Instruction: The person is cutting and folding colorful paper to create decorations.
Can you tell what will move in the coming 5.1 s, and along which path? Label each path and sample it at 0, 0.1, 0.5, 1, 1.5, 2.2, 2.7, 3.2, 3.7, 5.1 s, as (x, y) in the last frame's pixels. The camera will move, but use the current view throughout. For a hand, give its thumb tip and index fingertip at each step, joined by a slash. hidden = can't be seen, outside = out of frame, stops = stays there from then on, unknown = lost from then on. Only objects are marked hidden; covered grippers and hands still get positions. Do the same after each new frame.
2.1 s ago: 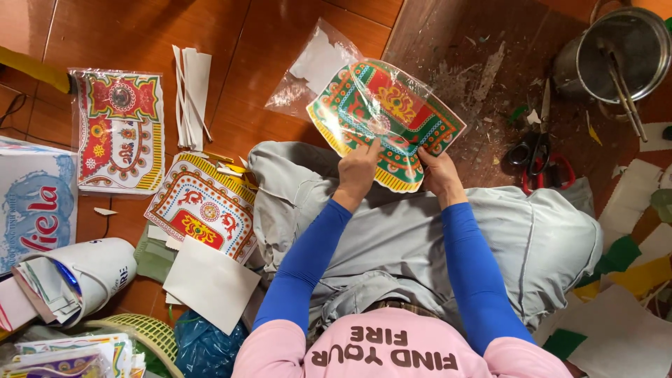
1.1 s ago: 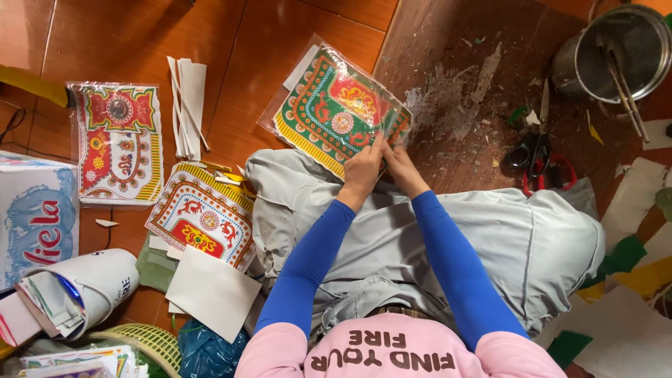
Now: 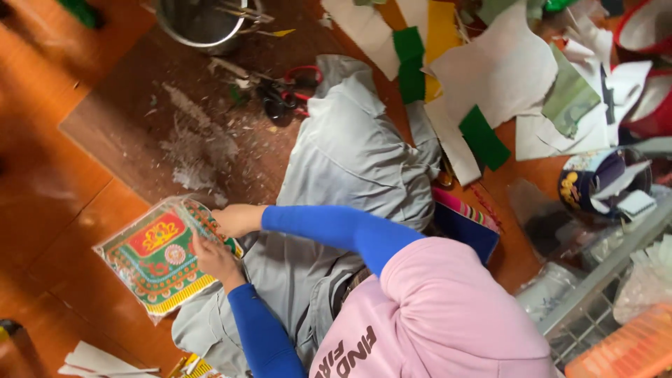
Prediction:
clear plastic sleeve: (158, 255) (164, 252) (170, 244) (173, 241) (163, 236) (166, 230) (172, 234) (169, 225) (166, 224) (176, 182)
green ornate paper panel with red crest: (166, 257) (170, 254) (176, 246) (180, 243) (168, 235) (168, 231) (174, 235) (169, 230) (152, 238) hidden
green ornate paper panel with red floral band: (494, 73) (494, 73) (502, 43) (502, 45) (415, 17) (252, 186) (271, 186) (244, 180) (206, 194) (161, 217)
left hand: (202, 236)/(194, 227) (200, 238)/(193, 225) (204, 228)/(202, 223) (207, 228)/(203, 222) (196, 222)/(195, 215) (208, 214)/(205, 209) (209, 214)/(208, 207) (216, 206)/(206, 199) (222, 199)/(209, 191) (192, 202)/(190, 213)
right hand: (214, 234)/(215, 222) (225, 211)/(224, 201) (422, 56)/(445, 64) (443, 81)/(467, 54) (418, 58)/(405, 48) (287, 147)/(278, 139) (290, 154)/(301, 152) (272, 147)/(269, 147) (243, 153)/(237, 153) (219, 172)/(229, 170)

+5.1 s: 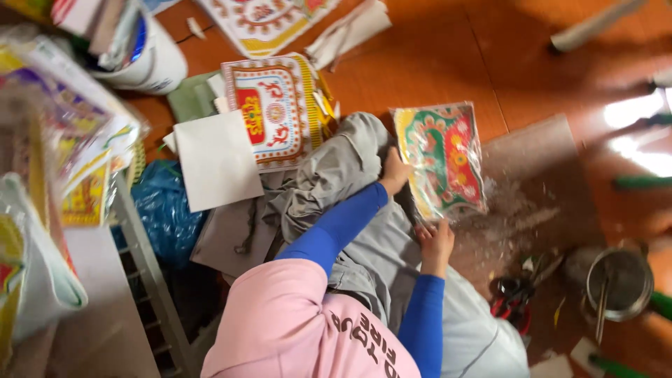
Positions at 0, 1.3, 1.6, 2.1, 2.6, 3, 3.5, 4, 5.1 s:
clear plastic sleeve: (441, 163) (109, 155) (103, 161) (72, 187) hidden hidden hidden hidden hidden
green ornate paper panel with red floral band: (441, 163) (104, 155) (99, 161) (68, 186) hidden hidden hidden hidden hidden
white rectangular paper sheet: (217, 161) (217, 161) (217, 161) (217, 161) (217, 161) (217, 161) (217, 161) (217, 161) (241, 168)
left hand: (415, 163)/(402, 152) (85, 179)/(85, 164) (53, 181)/(59, 176) (90, 160)/(125, 157) (214, 156)/(210, 156) (115, 210)/(107, 210) (167, 264)/(111, 238) (122, 248)/(87, 227) (251, 196)/(255, 200)
right hand: (445, 215)/(436, 216) (454, 219)/(460, 204) (456, 216)/(461, 203) (449, 205)/(453, 194) (456, 196)/(457, 187) (464, 187)/(460, 183) (459, 181)/(453, 174) (462, 184)/(457, 178) (452, 202)/(448, 198)

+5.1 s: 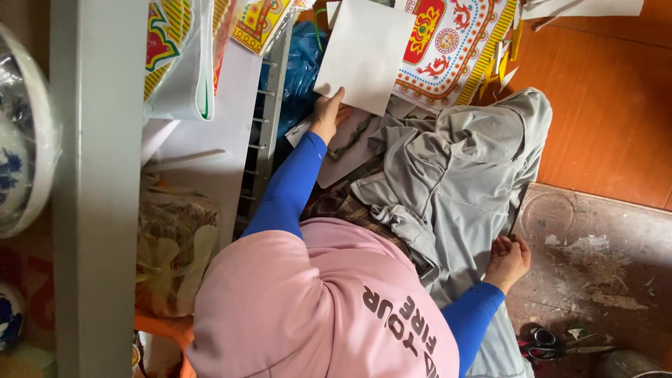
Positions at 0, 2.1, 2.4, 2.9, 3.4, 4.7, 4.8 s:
white rectangular paper sheet: (363, 55) hidden hidden hidden hidden outside outside
grey-white flat pad: (350, 150) (350, 150) (350, 150) (352, 107) (370, 110) (346, 115) (346, 115)
left hand: (345, 89)/(343, 96) (300, 3)/(296, 8) (355, 111)/(350, 83) (328, 100)/(331, 85) (352, 129)/(353, 123) outside outside
right hand: (519, 240)/(518, 234) (521, 229)/(524, 223) (522, 222)/(524, 217) (520, 225)/(519, 220) (516, 226)/(515, 222) (498, 222)/(499, 217) (496, 223)/(496, 219)

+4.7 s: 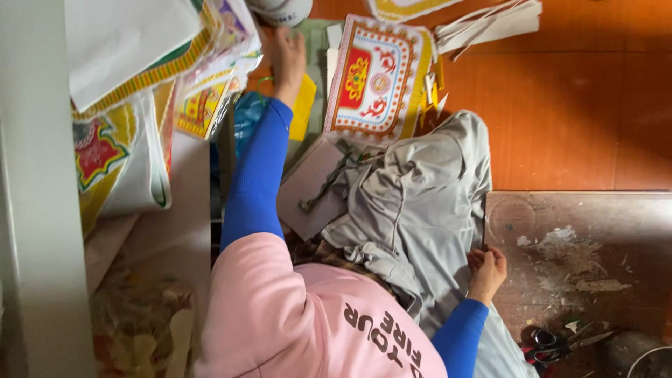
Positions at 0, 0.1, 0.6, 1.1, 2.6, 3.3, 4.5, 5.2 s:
white bucket of colored papers: (279, 11) outside outside outside (560, 295) (560, 295) (556, 298) (548, 283)
left hand: (300, 31)/(291, 28) (281, 0)/(287, 8) outside outside (462, 240)/(465, 238) (510, 277)/(535, 279) (526, 271)/(525, 266) (500, 289)/(509, 285)
right hand: (491, 250)/(490, 244) (489, 252)/(488, 247) (460, 263)/(457, 258) (447, 261)/(447, 257) (528, 331)/(587, 360) (564, 317)/(559, 307) (553, 325)/(559, 323) (527, 288)/(544, 276)

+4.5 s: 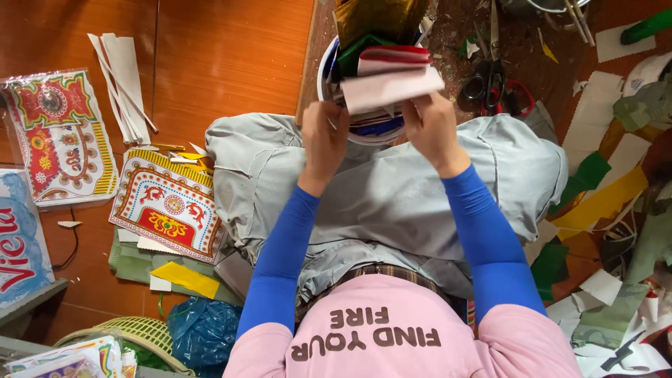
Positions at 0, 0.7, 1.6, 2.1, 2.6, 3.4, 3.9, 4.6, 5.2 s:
white bucket of colored papers: (374, 86) (367, 81) (369, 83) (372, 87) (372, 87) (369, 87) (370, 89) (372, 90) (366, 98)
left hand: (344, 111)/(337, 113) (366, 138)/(365, 125) (344, 122)/(339, 105) (352, 120)/(348, 109) (347, 122)/(341, 101) (337, 126)/(332, 96) (339, 130)/(337, 97) (338, 122)/(316, 98) (329, 141)/(310, 109)
right hand: (404, 98)/(401, 91) (375, 100)/(363, 77) (390, 122)/(382, 108) (390, 123)/(382, 107) (369, 128)/(365, 100) (365, 111)/(358, 100) (363, 108)/(356, 93) (359, 105)/(351, 97) (396, 118)/(386, 106)

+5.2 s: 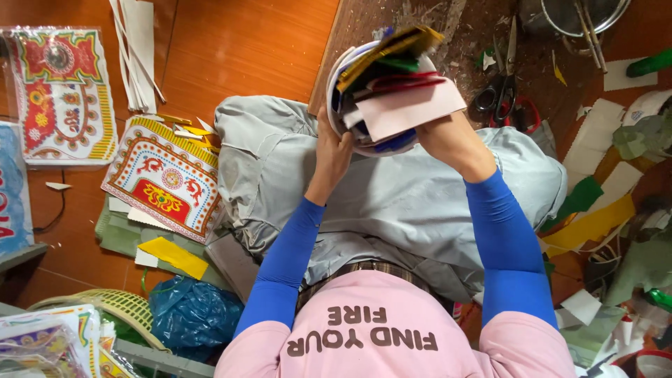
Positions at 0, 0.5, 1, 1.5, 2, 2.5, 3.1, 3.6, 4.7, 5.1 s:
white bucket of colored papers: (386, 94) (387, 97) (384, 95) (331, 76) (235, 38) (248, 52) stops
green folded paper triangle: hidden hidden hidden (365, 129) (380, 102) (370, 96) (372, 138) (365, 131) (365, 163) (374, 149)
small white folded paper: hidden hidden hidden (383, 146) (401, 104) (390, 93) (392, 102) stops
left hand: (345, 134)/(330, 98) (348, 133)/(329, 96) (348, 132)/(324, 98) (309, 112)/(293, 91) (233, 73)/(223, 70) (389, 195)/(392, 190) (363, 133)/(364, 127) (348, 131)/(357, 132) (359, 137)/(353, 128) (378, 147)/(371, 134)
right hand: (417, 118)/(409, 105) (375, 105)/(361, 85) (362, 97)/(354, 71) (405, 147)/(377, 127) (401, 104)/(404, 87) (389, 114)/(398, 103) (387, 124)/(389, 112) (377, 141)/(374, 145) (375, 147)/(370, 149) (376, 140)/(381, 139)

